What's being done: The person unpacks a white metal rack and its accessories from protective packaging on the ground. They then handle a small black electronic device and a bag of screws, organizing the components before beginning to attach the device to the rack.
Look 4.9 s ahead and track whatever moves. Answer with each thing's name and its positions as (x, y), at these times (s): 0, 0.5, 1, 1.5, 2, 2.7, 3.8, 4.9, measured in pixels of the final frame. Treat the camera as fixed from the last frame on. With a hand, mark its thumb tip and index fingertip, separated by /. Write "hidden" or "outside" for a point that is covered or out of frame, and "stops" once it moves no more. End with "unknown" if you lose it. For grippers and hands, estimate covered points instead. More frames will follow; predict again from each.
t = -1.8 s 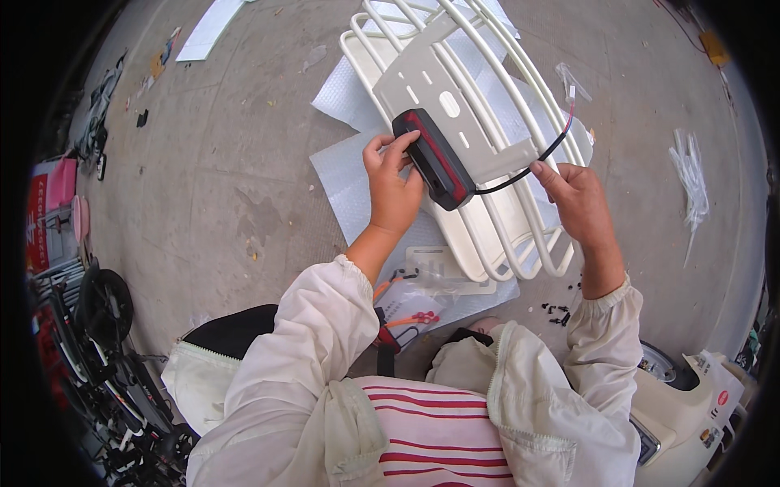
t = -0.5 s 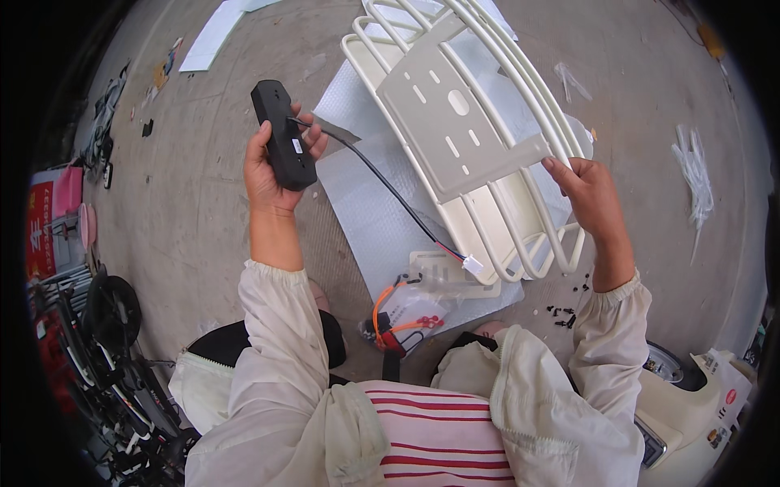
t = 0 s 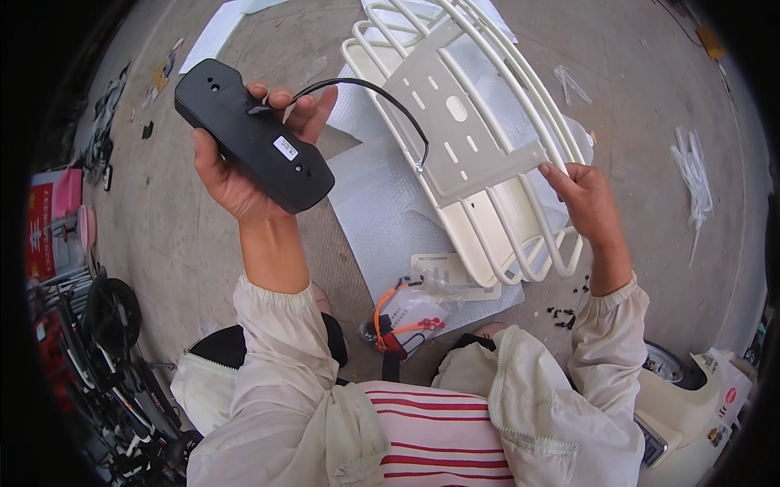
white metal basket rack: (470, 134) (468, 136) (481, 133) (487, 137) (485, 140) (470, 156) (446, 166) (450, 146)
black and red tail light with cable: (253, 135) (240, 150) (252, 145) (259, 133) (316, 153) (367, 193) (363, 202) (383, 185)
left hand: (184, 153)/(258, 92) (151, 190)/(230, 98) (165, 179)/(239, 95) (171, 164)/(249, 83) (277, 123)/(328, 129) (362, 155)/(379, 155) (354, 167)/(373, 158) (370, 165)/(383, 165)
right hand: (542, 165)/(559, 198) (533, 168)/(544, 197) (528, 171)/(540, 200) (523, 172)/(539, 200) (514, 177)/(527, 202) (422, 245)/(438, 253) (430, 218)/(430, 229) (451, 212)/(455, 228)

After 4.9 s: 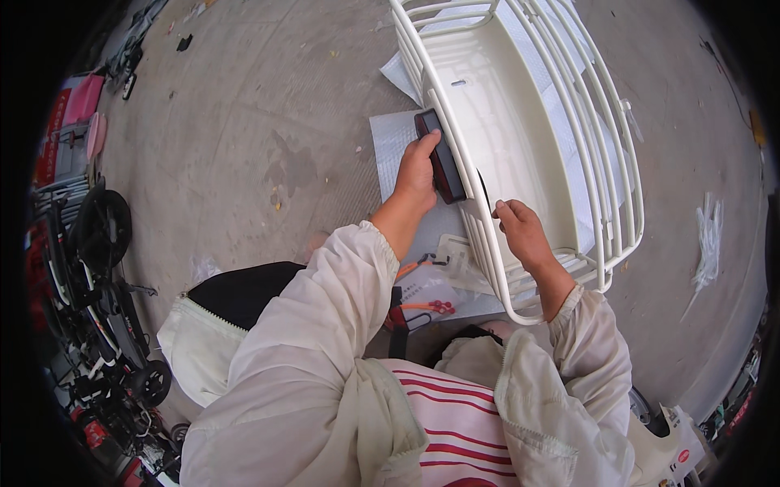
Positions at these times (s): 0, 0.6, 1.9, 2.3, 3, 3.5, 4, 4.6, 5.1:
white metal basket rack: (518, 140) (518, 138) (540, 130) (541, 132) (539, 133) stops
black and red tail light with cable: (440, 156) (454, 154) (558, 118) (560, 117) (560, 117) (556, 118) (557, 118) (542, 118) (569, 125)
left hand: (435, 132)/(444, 136) (459, 135)/(459, 135) (571, 142)/(551, 133) (571, 140)/(552, 138) (575, 141)/(554, 138) (579, 168)/(550, 132) (575, 171)/(545, 129) (575, 145)/(529, 121) (575, 171)/(548, 111)
right hand: (500, 204)/(497, 220) (507, 228)/(511, 226) (628, 188)/(625, 198) (630, 186)/(626, 198) (629, 186)/(624, 198) (626, 187)/(621, 201) stops

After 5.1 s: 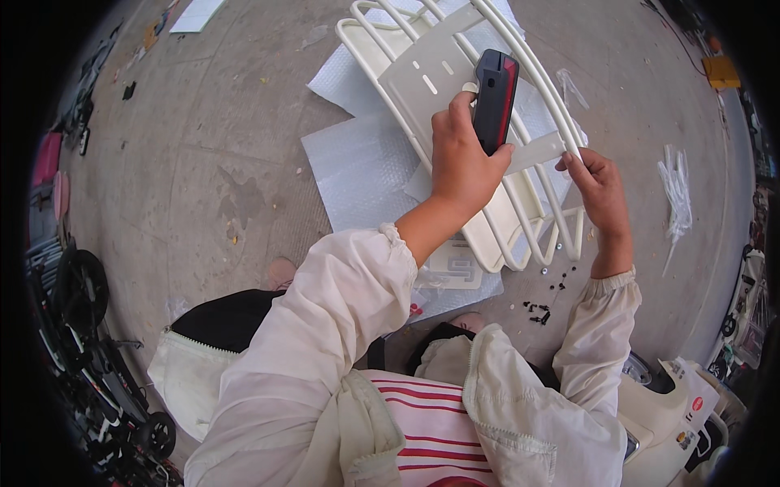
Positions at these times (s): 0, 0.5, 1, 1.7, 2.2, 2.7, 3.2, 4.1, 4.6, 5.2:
white metal basket rack: (466, 124) (476, 119) (485, 116) (491, 124) (471, 136) (449, 156) (437, 172) (440, 175) (439, 176) (434, 165)
black and red tail light with cable: (494, 103) (489, 110) (484, 112) (446, 116) (387, 155) (345, 170) (334, 177) (339, 170) (334, 177) (329, 168)
left hand: (509, 149)/(469, 95) (503, 156)/(468, 102) (502, 159)/(467, 103) (470, 142)/(425, 113) (391, 159)/(390, 140) (344, 165)/(353, 165) (335, 154)/(348, 160) (340, 144)/(353, 152) (334, 135)/(351, 143) (334, 138)/(344, 144)
right hand: (565, 155)/(564, 170) (561, 157)/(560, 174) (558, 158)/(559, 177) (546, 164)/(544, 180) (454, 223)/(469, 236) (399, 280)/(410, 266) (390, 297)/(391, 262) (391, 299)/(392, 263) (389, 300)/(391, 266) (376, 294)/(377, 262)

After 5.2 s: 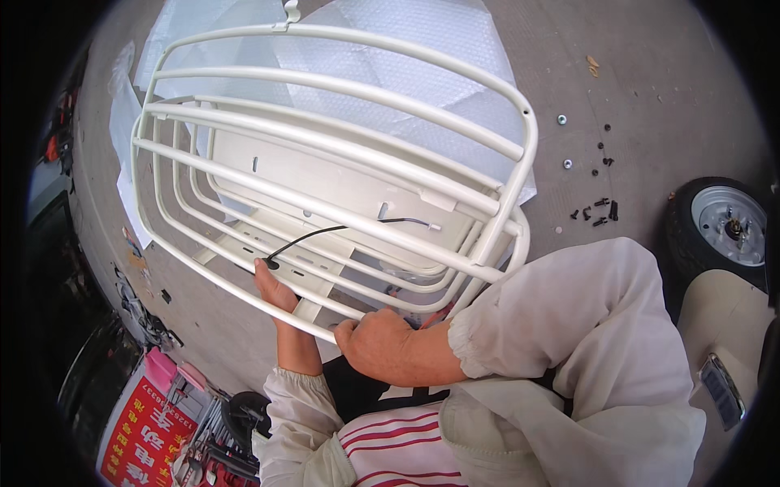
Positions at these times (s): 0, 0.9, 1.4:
white metal basket rack: (335, 189) (305, 167) (311, 161)
black and red tail light with cable: (278, 278) (279, 264) (280, 257)
left hand: (255, 264)/(273, 244) (267, 249)/(273, 236) (277, 245)/(272, 238)
right hand: (377, 351)/(357, 328) (347, 262)/(341, 264) (359, 248)/(349, 249)

